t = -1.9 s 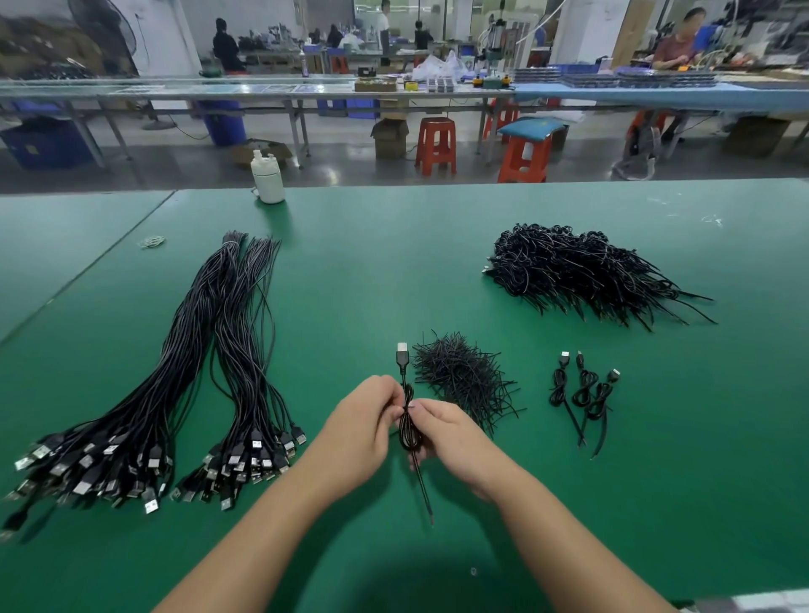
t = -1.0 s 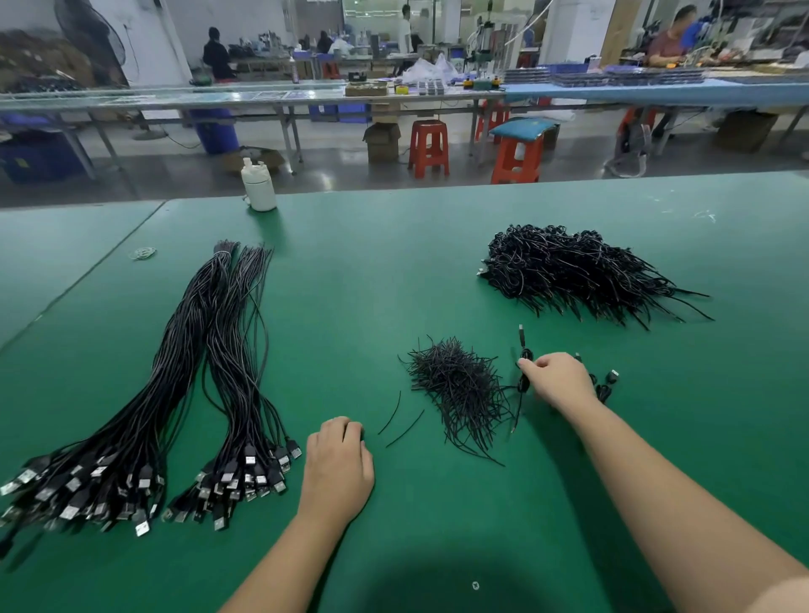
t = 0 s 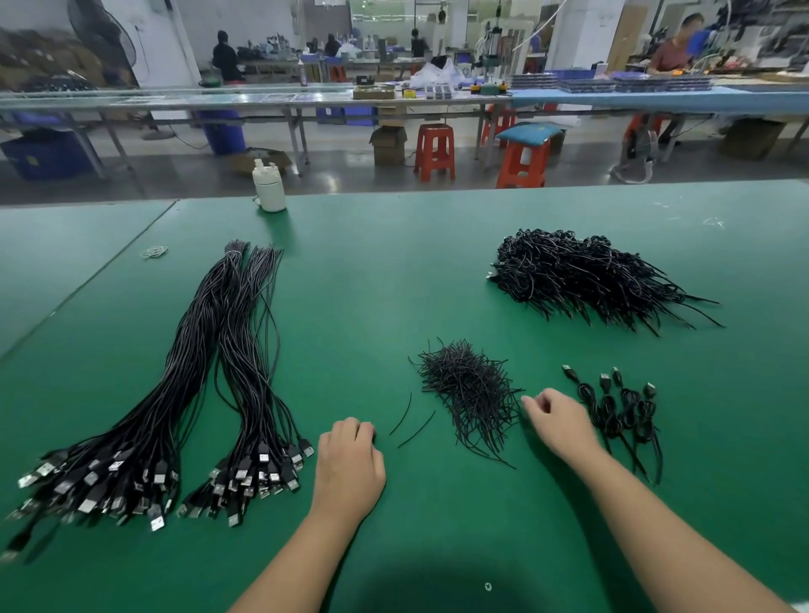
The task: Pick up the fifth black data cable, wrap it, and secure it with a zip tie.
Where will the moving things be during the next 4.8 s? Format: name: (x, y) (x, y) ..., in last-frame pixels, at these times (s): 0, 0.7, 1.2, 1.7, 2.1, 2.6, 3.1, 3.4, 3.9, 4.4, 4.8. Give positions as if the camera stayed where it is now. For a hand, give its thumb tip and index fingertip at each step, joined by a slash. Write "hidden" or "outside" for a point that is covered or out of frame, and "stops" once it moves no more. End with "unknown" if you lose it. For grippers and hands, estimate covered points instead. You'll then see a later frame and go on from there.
black USB data cable: hidden hidden (299, 396) (408, 450) (404, 418) (413, 485) (360, 440) (378, 420) (363, 425) (379, 392) (363, 399)
left hand: (370, 456)/(374, 447) (279, 431)/(296, 421) (366, 417)/(355, 418) (430, 364)/(444, 365) (373, 325)/(416, 326) (388, 445)/(392, 473) (329, 369)/(356, 382) (368, 423)/(375, 449) (337, 371)/(369, 385) (371, 393)/(386, 415) (357, 358)/(378, 365)
right hand: (527, 399)/(537, 419) (518, 411)/(528, 429) (518, 409)/(522, 422) (431, 391)/(425, 415) (403, 417)/(398, 445) (407, 406)/(422, 433) (387, 425)/(395, 453) (382, 411)/(385, 435) (404, 388)/(404, 412) (386, 378)/(387, 402) (375, 405)/(378, 444)

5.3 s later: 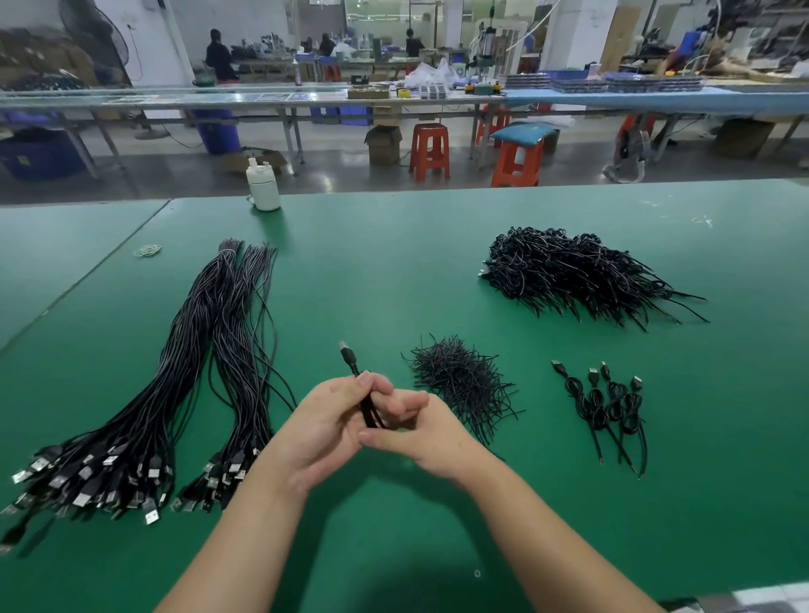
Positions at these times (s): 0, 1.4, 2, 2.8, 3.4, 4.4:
black USB data cable: (369, 408) (436, 416) (446, 415) (445, 418) (418, 420) (414, 438)
left hand: (376, 376)/(397, 390) (409, 427)/(414, 408) (404, 419)/(401, 422) (388, 420)/(388, 426) (417, 421)/(419, 426) (404, 425)/(413, 429)
right hand: (363, 439)/(373, 428) (436, 427)/(437, 446) (446, 429)/(443, 449) (445, 431)/(442, 455) (420, 431)/(419, 453) (413, 432)/(413, 451)

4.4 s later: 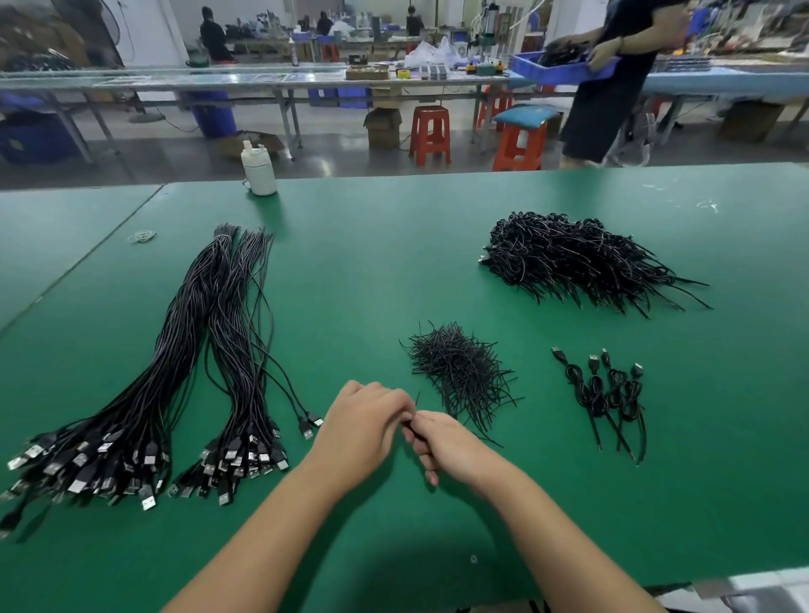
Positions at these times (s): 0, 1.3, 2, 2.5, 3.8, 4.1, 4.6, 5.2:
black USB data cable: (411, 425) (400, 427) (396, 411) (394, 411) (394, 404) (398, 387) (404, 391) (408, 401)
black twist tie: (416, 402) (402, 417) (384, 399) (386, 406) (388, 403) (388, 386) (395, 385) (404, 393)
left hand: (400, 413)/(410, 416) (397, 418)/(403, 429) (388, 409)/(386, 413) (386, 411)/(383, 411) (382, 402)/(384, 404) (380, 388)/(385, 391) (384, 385)/(388, 390) (375, 405)/(387, 396)
right hand: (410, 419)/(410, 438) (396, 429)/(409, 432) (418, 411)/(395, 391) (400, 412)/(383, 400) (406, 416)/(383, 380) (393, 388)/(403, 409) (409, 393)/(390, 375) (406, 383)/(397, 392)

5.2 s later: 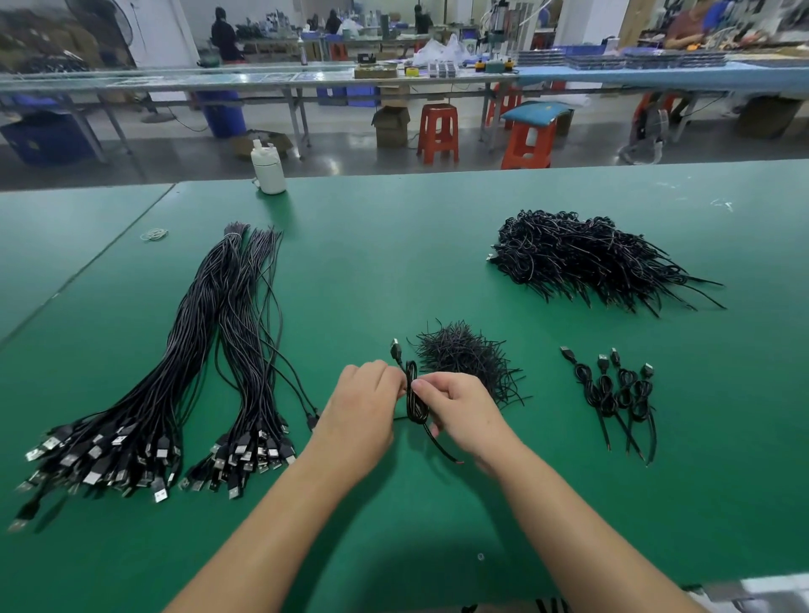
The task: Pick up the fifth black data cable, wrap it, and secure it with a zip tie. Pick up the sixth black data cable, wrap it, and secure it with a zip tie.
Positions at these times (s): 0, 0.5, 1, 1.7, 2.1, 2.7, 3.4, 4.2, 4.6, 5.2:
black USB data cable: (416, 398) (416, 396) (423, 391) (423, 394) (543, 374) (554, 377) (570, 380) stops
black USB data cable: hidden hidden hidden hidden hidden (285, 373) (375, 386) (358, 418) (378, 456) (358, 431)
left hand: (383, 402)/(395, 393) (400, 391)/(403, 388) (397, 384)/(405, 386) (414, 393)/(413, 397) (320, 406)/(320, 404) (313, 418)/(327, 404) (359, 343)/(359, 344) (327, 332)/(368, 337) (378, 446)/(380, 483) (301, 349)/(332, 339)
right hand: (414, 380)/(405, 389) (410, 386)/(409, 372) (419, 380)/(415, 370) (422, 386)/(418, 369) (544, 377)/(546, 373) (543, 368)/(547, 358) (370, 396)/(355, 422) (359, 418)/(364, 451) (376, 437)/(372, 451) (365, 433)/(364, 456)

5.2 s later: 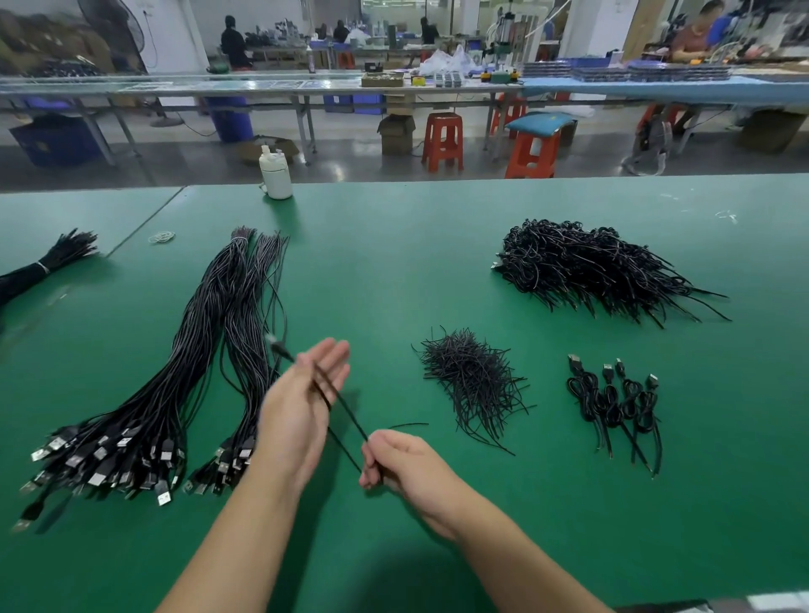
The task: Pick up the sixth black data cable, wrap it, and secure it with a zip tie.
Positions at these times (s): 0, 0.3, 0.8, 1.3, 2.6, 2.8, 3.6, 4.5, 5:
black USB data cable: (363, 437) (378, 451) (366, 416) (377, 429) (399, 416) (391, 415) (435, 414) (422, 422) (425, 416)
black twist tie: (402, 426) hidden hidden hidden hidden hidden (406, 424) (435, 419) (437, 412)
left hand: (308, 354)/(338, 345) (356, 398)/(374, 433) (334, 368)/(360, 366) (378, 434)/(383, 462) (398, 392)/(389, 419) (410, 410)/(391, 428) (390, 414)/(389, 406) (410, 429)/(419, 434) (407, 438)/(412, 436)
right hand: (370, 439)/(369, 463) (383, 417)/(385, 438) (378, 424)/(379, 445) (389, 406)/(386, 424) (395, 428)/(397, 424) (403, 438)/(400, 436) (435, 429)/(437, 451) (426, 433)/(414, 441) (424, 429)/(420, 445)

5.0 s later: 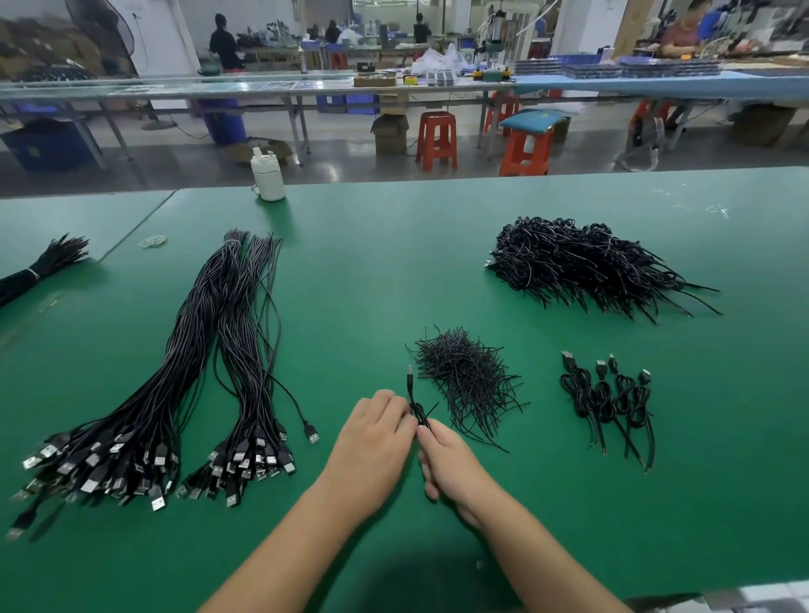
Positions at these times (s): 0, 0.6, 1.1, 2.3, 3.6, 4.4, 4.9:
black USB data cable: (418, 416) (405, 433) (402, 441) (390, 462) (408, 428) stops
black twist tie: (430, 411) (410, 409) (395, 423) (392, 455) (397, 420) (401, 419) (407, 414)
left hand: (400, 438)/(405, 436) (400, 415)/(407, 421) (383, 419)/(393, 430) (386, 451)/(385, 458) (388, 412)/(383, 417) (393, 411)/(391, 420) (387, 415)/(398, 419)
right hand: (418, 429)/(414, 444) (408, 430)/(399, 446) (392, 441)/(405, 459) (390, 459)/(404, 463) (408, 418)/(397, 406) (412, 415)/(399, 406) (409, 405)/(401, 426)

